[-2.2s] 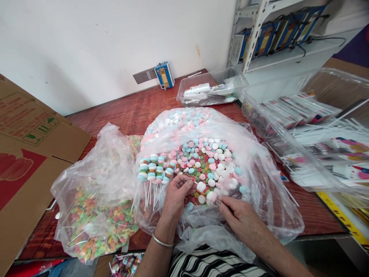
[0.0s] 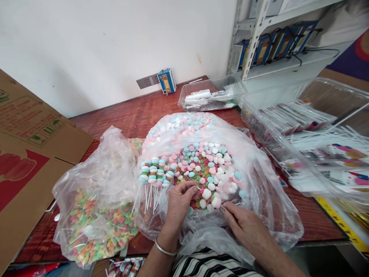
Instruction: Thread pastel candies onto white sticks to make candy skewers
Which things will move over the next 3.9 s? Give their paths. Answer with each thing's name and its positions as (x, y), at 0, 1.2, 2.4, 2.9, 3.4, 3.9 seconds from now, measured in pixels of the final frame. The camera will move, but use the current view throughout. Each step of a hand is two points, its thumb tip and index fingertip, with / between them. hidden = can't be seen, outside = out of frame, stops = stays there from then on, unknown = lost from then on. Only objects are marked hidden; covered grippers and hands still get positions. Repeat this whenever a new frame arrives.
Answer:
white stick with pastel candies: (215, 201) (216, 182) (227, 159) (225, 158) (212, 179) (210, 179)
orange gummy ring: (200, 190) (208, 169) (221, 146) (220, 145) (200, 166) (200, 168)
blue and pink marshmallow candy: hidden hidden hidden (214, 167) (193, 159) (195, 160)
left hand: (198, 185)/(197, 183) (199, 165)/(203, 163) (211, 164)/(207, 164) (218, 174)/(214, 165) (195, 161)/(192, 156) (199, 163)/(196, 158)
right hand: (225, 210)/(224, 219) (216, 186)/(210, 191) (225, 168)/(217, 165) (217, 168)/(216, 169) (216, 187)/(215, 197) (214, 186)/(215, 199)

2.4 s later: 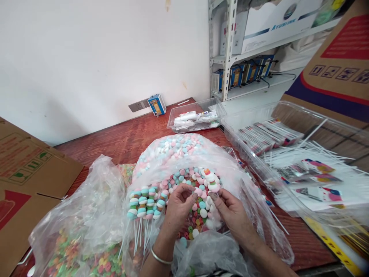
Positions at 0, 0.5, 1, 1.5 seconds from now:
white stick with pastel candies: (213, 185) (211, 184) (201, 208) (199, 209)
orange gummy ring: (206, 172) (205, 171) (190, 194) (189, 196)
blue and pink marshmallow candy: hidden (201, 195) (181, 187) (183, 188)
left hand: (198, 192)/(195, 191) (204, 204)/(201, 192) (183, 189)/(181, 183) (187, 191)/(185, 185)
right hand: (212, 196)/(206, 191) (204, 197)/(204, 196) (205, 217)/(206, 228) (203, 216)/(205, 231)

